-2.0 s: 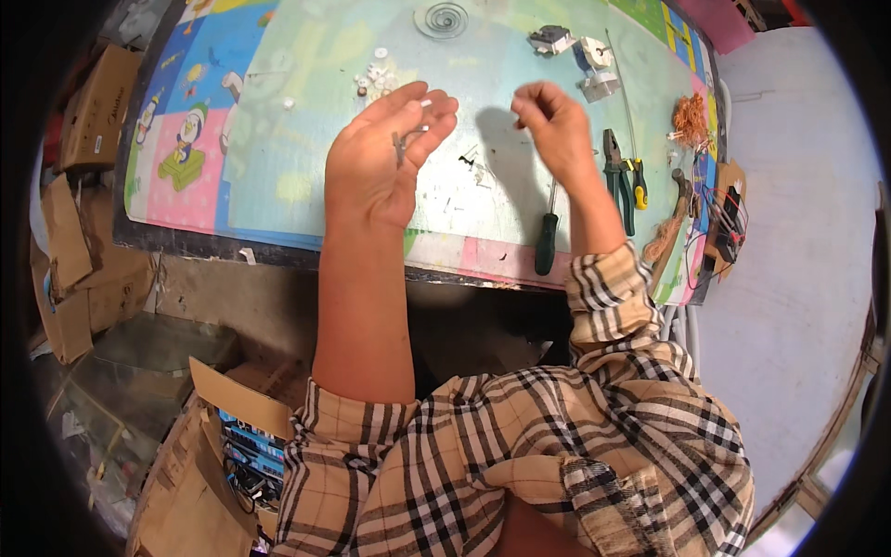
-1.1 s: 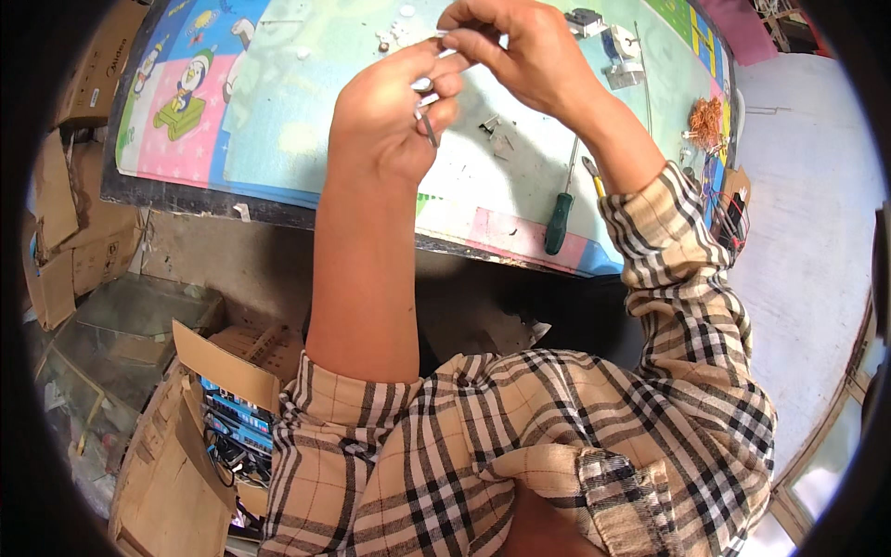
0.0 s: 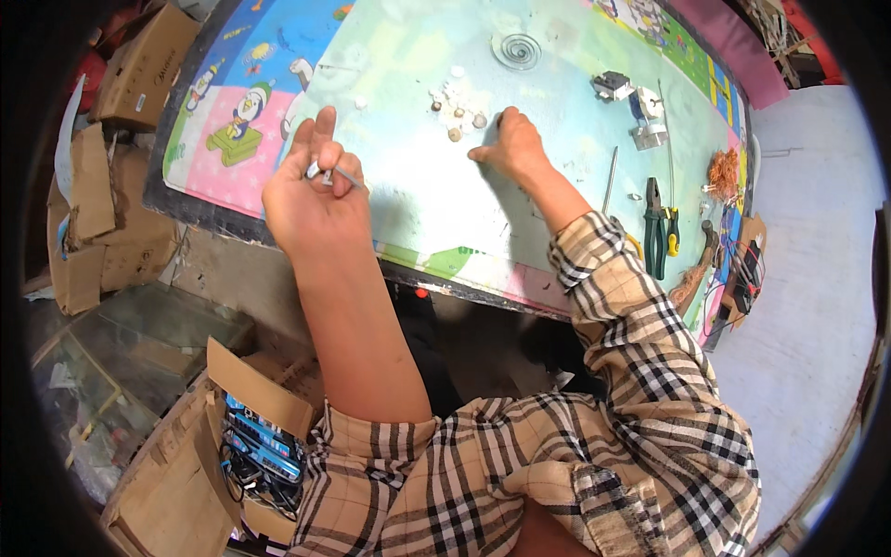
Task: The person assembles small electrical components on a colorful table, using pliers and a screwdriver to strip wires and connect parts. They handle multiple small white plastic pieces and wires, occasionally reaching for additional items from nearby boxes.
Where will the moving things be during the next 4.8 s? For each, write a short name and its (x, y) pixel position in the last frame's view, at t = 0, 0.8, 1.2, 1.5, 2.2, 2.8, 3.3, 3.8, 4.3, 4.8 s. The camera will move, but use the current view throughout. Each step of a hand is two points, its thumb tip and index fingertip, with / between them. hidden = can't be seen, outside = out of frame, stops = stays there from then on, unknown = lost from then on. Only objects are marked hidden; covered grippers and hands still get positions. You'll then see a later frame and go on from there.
bunch of small metal parts: (330, 175) (330, 178) (338, 170) (485, 155) hidden hidden hidden (431, 146) (430, 147) (423, 145)
left hand: (299, 145)/(309, 123) (299, 143)/(305, 121) (318, 135)/(318, 112) (473, 123)/(484, 105) (481, 89)/(500, 76) (464, 90)/(483, 81) (464, 106)/(473, 88) (407, 102)/(424, 85) (415, 105)/(434, 83) (402, 99)/(427, 84)
right hand: (473, 152)/(502, 123) (438, 73)/(443, 69) (386, 96)/(389, 88) (420, 87)/(421, 78) (461, 79)/(466, 72) (468, 85)/(472, 74) (473, 94)/(474, 77) (577, 230)/(571, 233) (534, 220)/(541, 216) (542, 185)/(541, 178)

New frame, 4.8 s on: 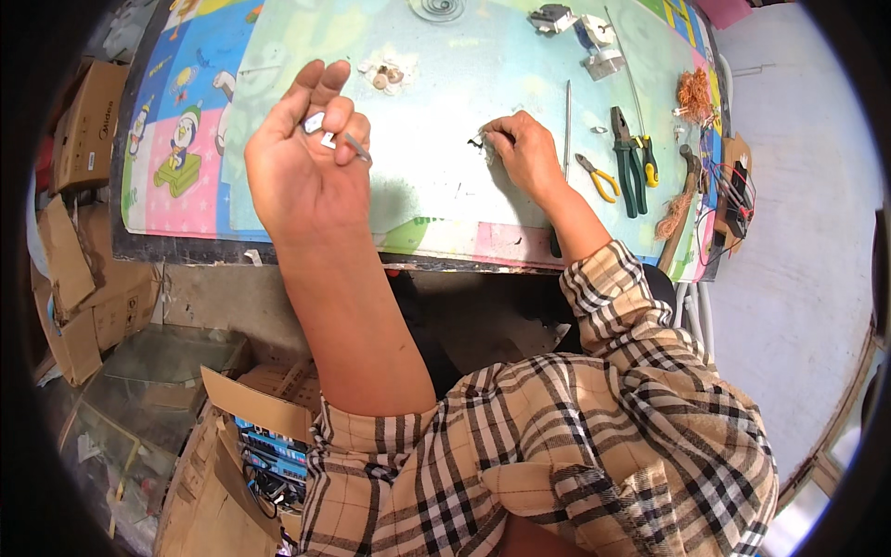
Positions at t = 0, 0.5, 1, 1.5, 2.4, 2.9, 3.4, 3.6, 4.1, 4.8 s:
bunch of small metal parts: (331, 135) (334, 134) (335, 134) (330, 139) (326, 139) (324, 142) (316, 148) (314, 152) (313, 152) (321, 145)
bunch of thin metal pins: (489, 149) (507, 137) (529, 123) (527, 145) (522, 184) hidden hidden hidden hidden hidden
left hand: (297, 95)/(320, 69) (297, 96)/(321, 68) (303, 95)/(326, 67) (298, 95)/(320, 71) (291, 97)/(314, 71) (292, 99)/(315, 70) (289, 100)/(310, 76) (284, 104)/(305, 79) (282, 103)/(303, 79) (293, 97)/(313, 74)
right hand: (494, 138)/(492, 131) (495, 152)/(499, 148) (533, 126)/(526, 132) (588, 105)/(572, 103) (510, 166)/(502, 172) (466, 201)/(471, 200) (452, 194)/(462, 200) (444, 196)/(461, 195) (448, 207)/(446, 205) (495, 178)/(502, 171)

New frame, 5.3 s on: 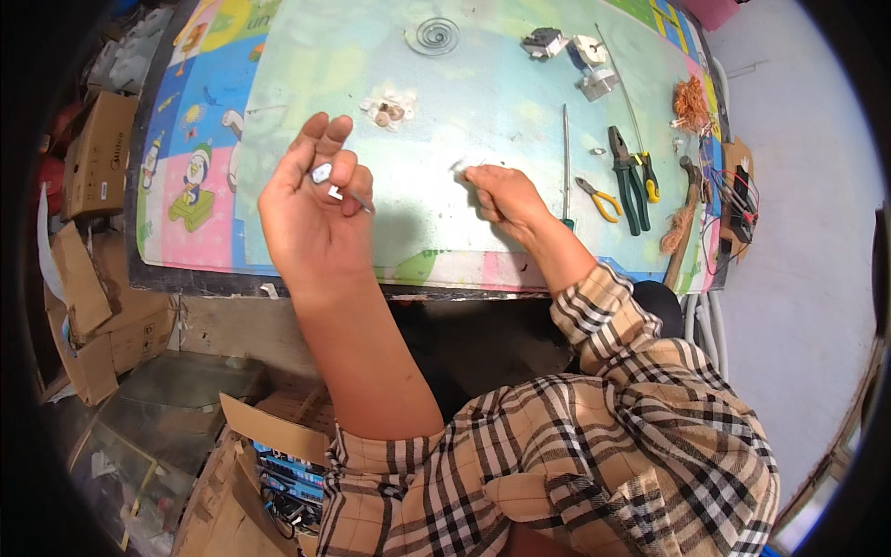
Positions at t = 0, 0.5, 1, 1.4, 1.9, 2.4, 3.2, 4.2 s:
bunch of small metal parts: (337, 188) (330, 191) (331, 191) (326, 192) (330, 190) (335, 185) (329, 187) (407, 163)
bunch of thin metal pins: (458, 167) hidden hidden hidden hidden hidden (522, 203) hidden
left hand: (301, 141)/(317, 120) (297, 142)/(314, 121) (300, 146)/(318, 121) (294, 143)/(312, 124) (295, 142)/(315, 121) (304, 139)/(323, 116) (303, 141)/(318, 119) (381, 134)/(413, 120)
right hand: (466, 169)/(462, 180) (476, 150)/(469, 154) (514, 137)/(515, 133) (444, 114)/(441, 117) (481, 167)/(482, 161) (500, 185)/(508, 184) (515, 173)/(497, 188) (585, 141)/(585, 144)

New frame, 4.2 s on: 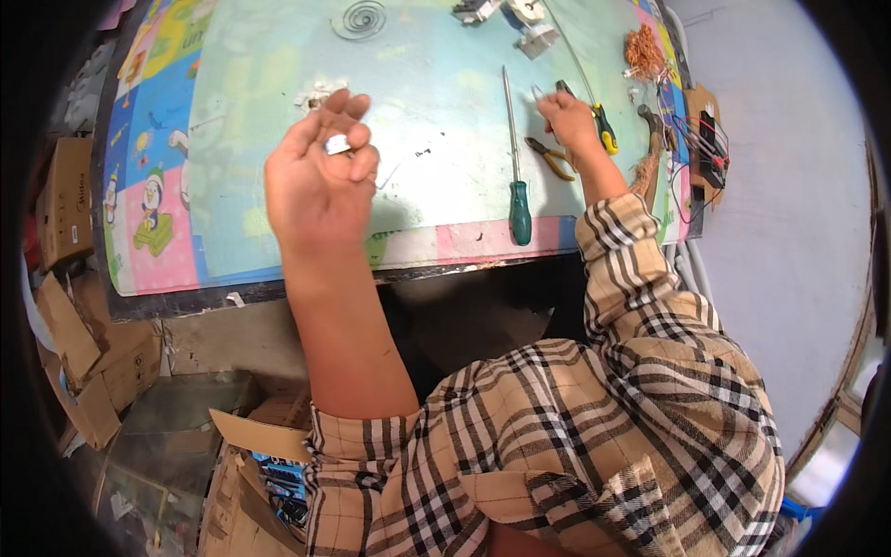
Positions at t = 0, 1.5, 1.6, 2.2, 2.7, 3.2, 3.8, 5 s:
bunch of small metal parts: (340, 145) (389, 153) (389, 151) hidden hidden hidden hidden hidden
left hand: (309, 121)/(340, 100) (355, 121)/(390, 113) (353, 119)/(388, 111) (310, 226)/(332, 232) (242, 507)/(271, 505) unknown
right hand: (536, 98)/(538, 101) (527, 134)/(493, 124) (523, 132)/(488, 121) (454, 142)/(441, 131) (275, 271)/(286, 293) unknown

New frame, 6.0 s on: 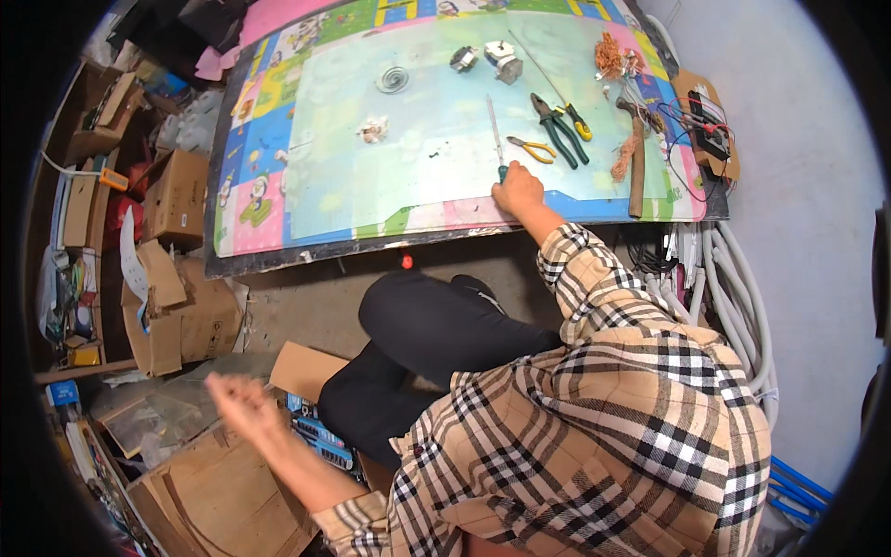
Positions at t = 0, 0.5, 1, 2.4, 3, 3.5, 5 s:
bunch of small metal parts: hidden hidden hidden (373, 269) (375, 275) (411, 233) (356, 352)
spiral metal spring: (394, 79) (394, 79) (394, 79) (394, 79) (394, 79) (362, 91) (296, 406)
green-handled screwdriver: (500, 153) (517, 119) (540, 157) stops
small yellow-handled pliers: (532, 148) (515, 139) (568, 153) stops
left hand: (204, 378)/(224, 394) (442, 218)/(444, 239) (395, 230)/(402, 245) (342, 259)/(368, 246) (357, 258)/(373, 253) (399, 209)/(408, 219) (318, 331)/(358, 331)
right hand: (498, 184)/(515, 174) (523, 148)/(529, 126) (464, 144)/(462, 133) (464, 212)/(453, 203) (511, 267)/(497, 260) (402, 90)/(396, 80) (369, 356)/(350, 332)

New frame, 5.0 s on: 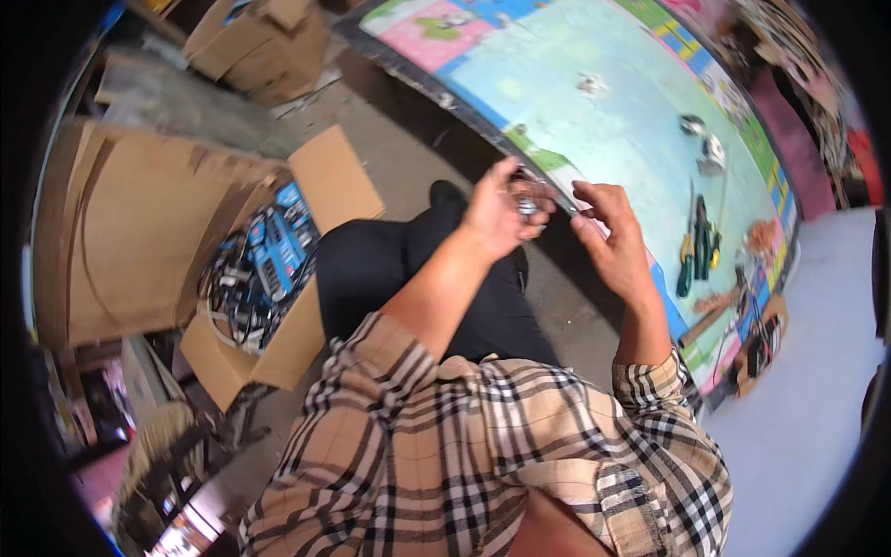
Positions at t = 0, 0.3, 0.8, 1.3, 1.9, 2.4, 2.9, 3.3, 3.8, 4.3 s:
bunch of small metal parts: (526, 207) (507, 204) (500, 198) (477, 178) (458, 169) (499, 170) (494, 165) (442, 168) (484, 158) (428, 164)
spiral metal spring: (523, 192) (481, 195) (426, 174) (384, 146) (370, 140) (401, 127) (399, 126) (361, 142) (396, 123) (354, 144)
small silvery-white part: hidden hidden hidden hidden hidden hidden (539, 327) (551, 314) (563, 326) (573, 336)
left hand: (512, 158)/(550, 194) (493, 162)/(531, 193) (494, 150)/(516, 185) (481, 129)/(482, 162) (463, 128)/(466, 160) (509, 130)/(508, 162) (502, 123)/(507, 156) (450, 130)/(450, 157) (496, 123)/(498, 149) (426, 126)/(450, 149)
right hand: (578, 221)/(581, 189) (677, 221)/(670, 214) (577, 340)/(576, 339) (561, 388)/(562, 381) (556, 412)/(555, 411) (519, 383)/(521, 384) (543, 327)/(534, 330) (557, 308)/(547, 313) (555, 356)/(547, 357) (589, 331)/(572, 323)

